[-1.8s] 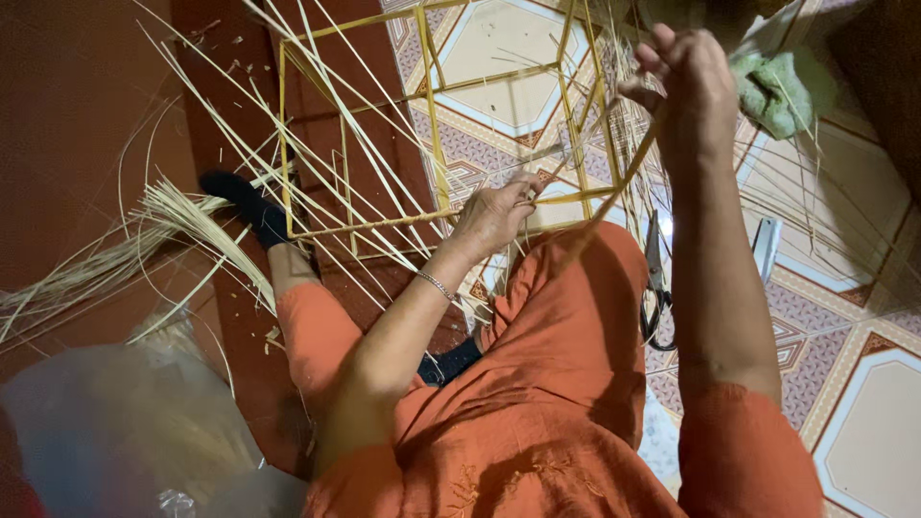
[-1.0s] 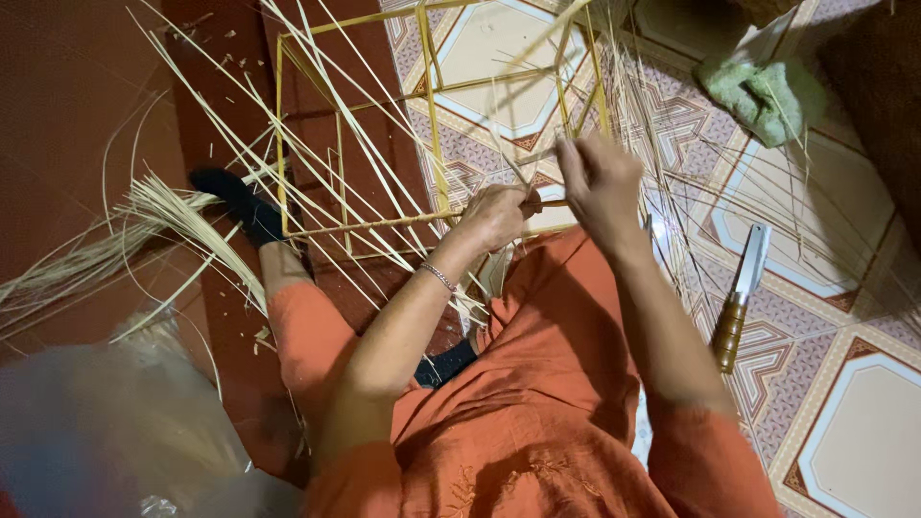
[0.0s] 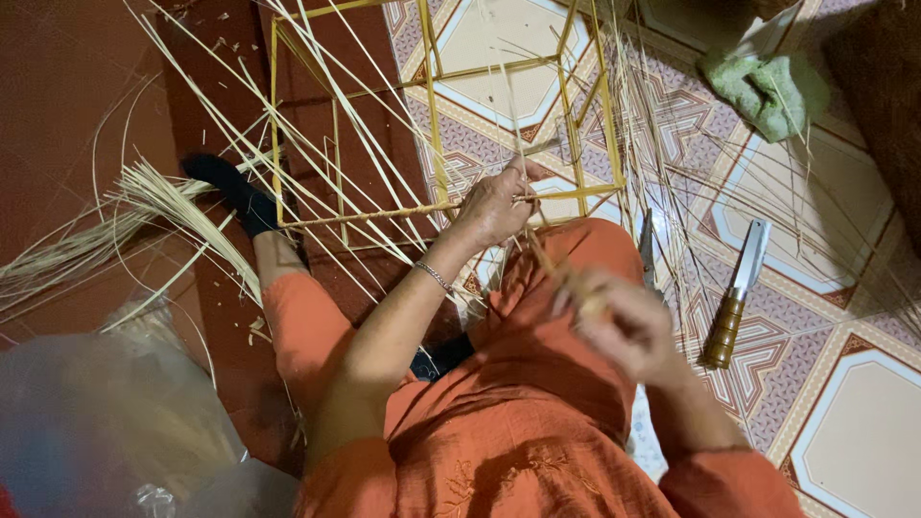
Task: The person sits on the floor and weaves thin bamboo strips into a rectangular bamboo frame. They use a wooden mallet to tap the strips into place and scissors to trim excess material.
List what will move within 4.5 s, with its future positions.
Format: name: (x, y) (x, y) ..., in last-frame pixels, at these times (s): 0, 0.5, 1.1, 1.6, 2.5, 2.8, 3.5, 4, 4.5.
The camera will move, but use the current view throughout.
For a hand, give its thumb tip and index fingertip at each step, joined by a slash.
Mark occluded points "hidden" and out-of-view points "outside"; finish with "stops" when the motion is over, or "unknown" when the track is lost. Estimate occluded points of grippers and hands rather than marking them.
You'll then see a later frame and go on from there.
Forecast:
flat tan binding strip: (561, 281) (582, 85) (522, 63) (479, 157) (563, 117) (542, 187) (580, 196) (588, 80) (558, 113)
left hand: (532, 204)/(535, 174) (536, 202)/(543, 191) (531, 215)/(532, 197) (527, 211)/(539, 194) (534, 201)/(548, 192) (521, 203)/(531, 206) (532, 200)/(546, 175) (537, 203)/(551, 188) (537, 195)/(547, 194)
right hand: (582, 310)/(578, 316) (579, 32)/(568, 48) (512, 87)/(512, 76) (538, 221)/(538, 215) (587, 21)/(572, 55) (581, 78)/(598, 118) (643, 197)/(636, 221) (594, 41)/(583, 59) (541, 98)/(576, 109)

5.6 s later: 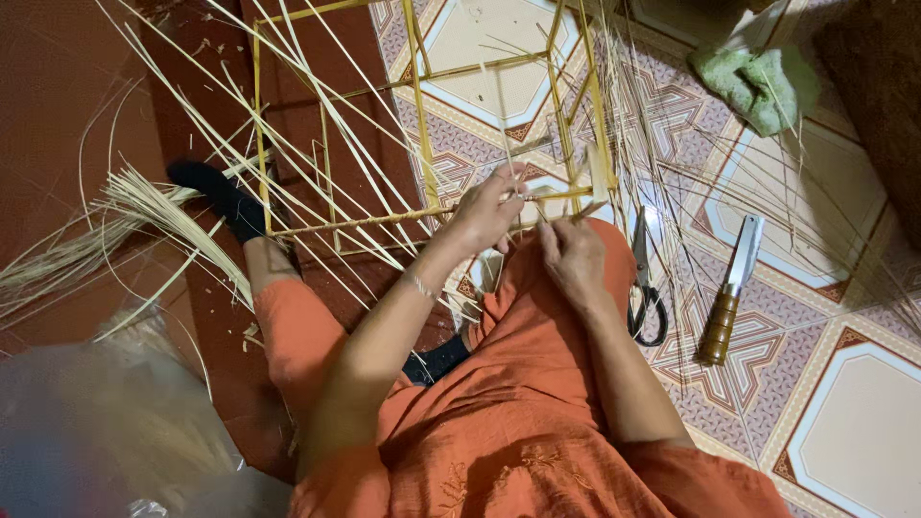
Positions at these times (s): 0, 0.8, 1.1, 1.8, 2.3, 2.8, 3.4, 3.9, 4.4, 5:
rectangular bamboo frame: (422, 114) (434, 109) (445, 100) (449, 99) (435, 106) (435, 106) (423, 105) stops
flat tan binding strip: (583, 213) (564, 304) (589, 270) (592, 274) (567, 235) (570, 265) (641, 239) (740, 123) (584, 92) (541, 130)
thin pale bamboo strip: hidden hidden (698, 195) (698, 196) (584, 144) (269, 84) (519, 80) (509, 75) (491, 61) (511, 75)
left hand: (516, 203)/(516, 170) (528, 183)/(541, 174) (538, 177)/(547, 165) (545, 187)/(550, 165) (603, 241)/(609, 243) (438, 114)/(453, 106) (536, 149)/(538, 151) (545, 170)/(536, 156) (541, 178)/(544, 166) (536, 182)/(538, 179)
right hand: (542, 227)/(552, 233) (565, 322)/(558, 320) (687, 240)/(686, 238) (688, 247)/(691, 249) (613, 273)/(611, 270) (568, 297)/(568, 291) (663, 248)/(639, 264) (762, 119)/(707, 139) outside/(526, 41) (541, 209)/(541, 197)

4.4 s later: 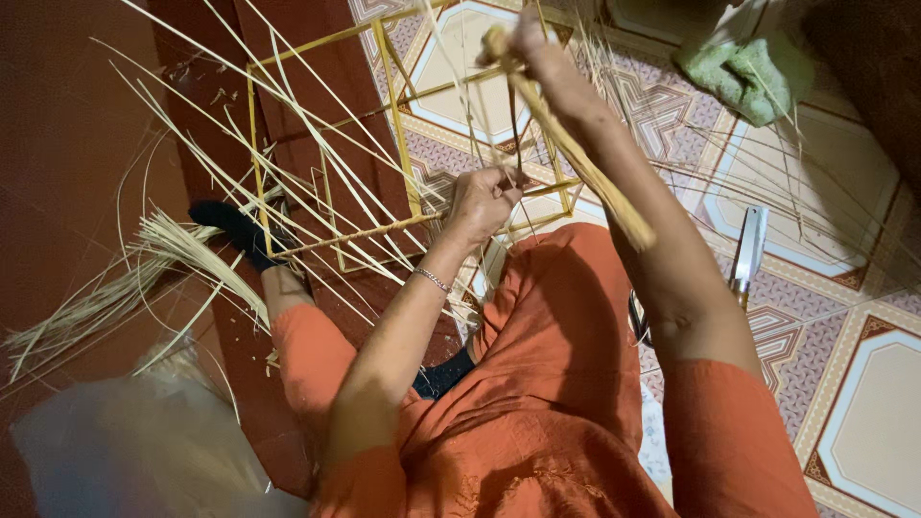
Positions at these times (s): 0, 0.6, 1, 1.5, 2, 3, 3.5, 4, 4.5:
flat tan binding strip: (540, 108) (511, 146) (510, 165) (514, 200) (568, 253) (501, 168) (534, 214) (600, 131) (542, 114)
thin pale bamboo strip: (458, 86) (481, 97) (481, 96) (478, 97) (475, 99) (465, 87) stops
left hand: (520, 190)/(522, 178) (518, 194)/(520, 191) (520, 193)/(516, 191) (516, 195)/(519, 189) (512, 210)/(519, 174) (512, 204)/(520, 203) (519, 207)/(522, 175) (527, 202)/(526, 175) (516, 203)/(530, 200)
right hand: (530, 17)/(486, 66) (524, 219)/(523, 208) (526, 219)/(532, 212) (531, 235)/(536, 244) (607, 261)/(588, 278) (552, 127)/(553, 157) (554, 232)/(553, 241) (627, 59)/(600, 69) (557, 101)/(558, 131)

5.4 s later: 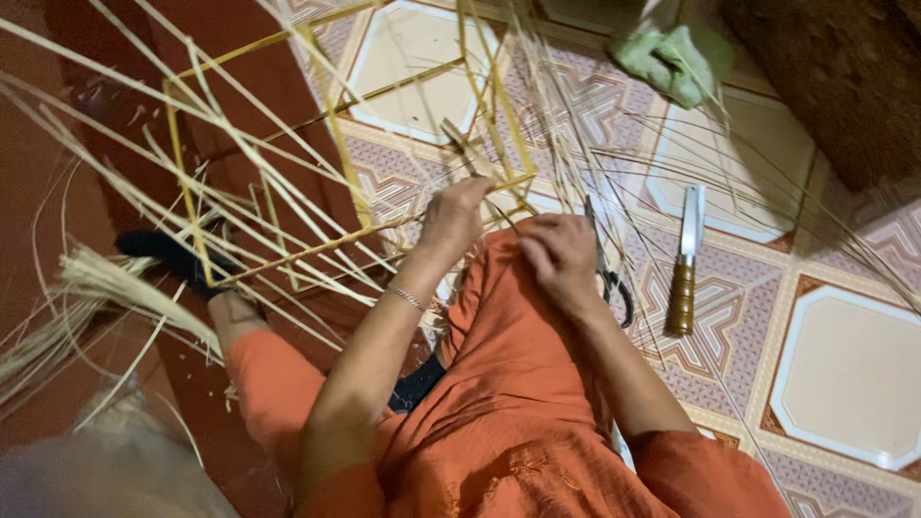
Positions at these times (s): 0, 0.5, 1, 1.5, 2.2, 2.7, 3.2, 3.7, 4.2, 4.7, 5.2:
flat tan binding strip: (497, 209) (527, 186) (513, 193) (515, 193) (512, 197) (512, 197) (512, 197) (513, 220) (519, 216) (545, 177) (506, 136)
thin pale bamboo strip: hidden (590, 156) (605, 157) (601, 172) (577, 206) (443, 156) (240, 67) (444, 68) (433, 71) (436, 76) (430, 81)
left hand: (479, 197)/(493, 186) (488, 189)/(494, 179) (485, 192)/(492, 183) (488, 195)/(496, 181) (590, 249)/(584, 255) (467, 154)/(476, 148) (357, 114)/(354, 105) (463, 132)/(469, 134) (459, 134)/(463, 132) (480, 175)/(476, 173) (479, 190)/(478, 173)
right hand: (534, 236)/(533, 230) (610, 200)/(616, 201) (629, 203)/(631, 207) (621, 217)/(624, 219) (600, 233)/(603, 235) (598, 227)/(600, 229) (587, 221)/(588, 216) (526, 236)/(531, 235) (541, 216)/(538, 234) (574, 172)/(552, 188) (506, 47)/(476, 85)

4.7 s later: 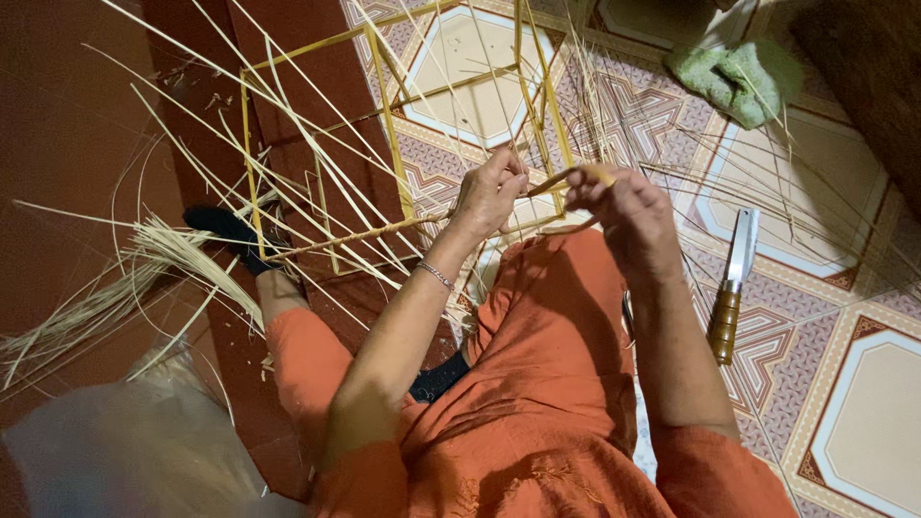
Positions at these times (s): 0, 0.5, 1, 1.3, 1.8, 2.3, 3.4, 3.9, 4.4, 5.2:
flat tan binding strip: (590, 173) (555, 138) (531, 141) (551, 161) (566, 171) (552, 175) (510, 228) (617, 215) (540, 140) (541, 204)
thin pale bamboo strip: (492, 79) (486, 84) (471, 87) (475, 90) (478, 90) (480, 95) (481, 100) (493, 95) (479, 94) (484, 96)
left hand: (524, 178)/(521, 175) (522, 192)/(523, 176) (523, 191)/(532, 186) (530, 193)/(531, 185) (529, 192)/(531, 185) (527, 196)/(528, 196) (524, 194)/(533, 170) (535, 204)/(532, 168) (524, 197)/(532, 195) (532, 197)/(536, 186)
right hand: (619, 180)/(595, 194) (564, 55)/(529, 90) (569, 115)/(553, 128) (572, 202)/(568, 198) (556, 208)/(554, 196) (544, 219)/(548, 209) (532, 249)/(536, 263) (693, 166)/(656, 192) (550, 53)/(528, 105) (550, 217)/(551, 218)

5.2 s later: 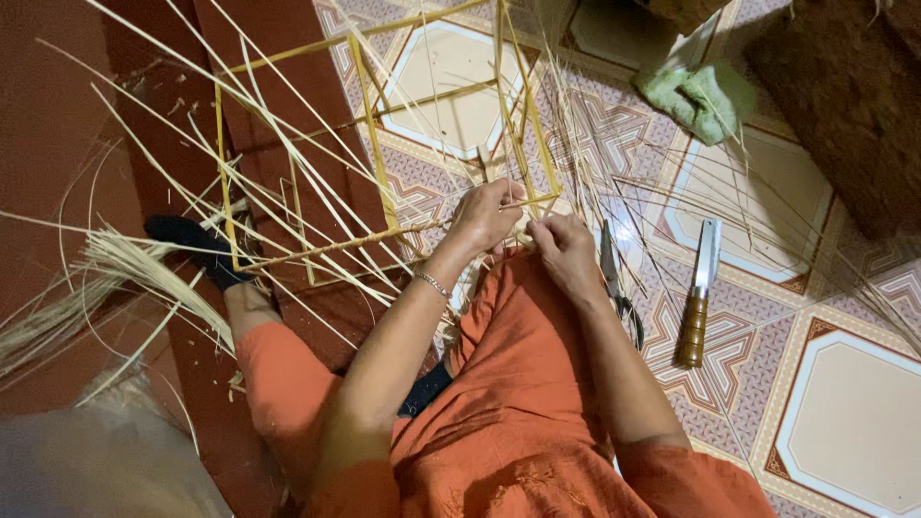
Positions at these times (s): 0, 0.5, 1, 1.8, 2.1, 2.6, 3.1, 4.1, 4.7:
rectangular bamboo frame: (374, 137) (372, 140) (374, 141) (385, 143) (387, 143) (402, 138) (399, 126) (391, 139) (391, 139)
flat tan binding strip: (535, 213) (606, 170) (558, 119) (547, 229) (559, 261) (578, 280) (583, 281) (587, 287) (587, 287)
thin pale bamboo strip: hidden hidden hidden hidden hidden (627, 186) (599, 145) (598, 116) (235, 153)
left hand: (517, 207)/(521, 197) (523, 209)/(514, 189) (520, 205)/(526, 197) (519, 207)/(530, 195) (526, 204)/(538, 192) (533, 203)/(543, 192) (533, 200)/(542, 193) (553, 199)/(555, 196) (328, 147)/(337, 132)
right hand: (534, 227)/(535, 228) (620, 121)/(592, 137) (542, 75)/(534, 121) (565, 252)/(568, 256) (564, 289)/(563, 290) (640, 230)/(643, 229) (606, 186)/(611, 187) (628, 209)/(625, 217) (593, 255)/(595, 239)

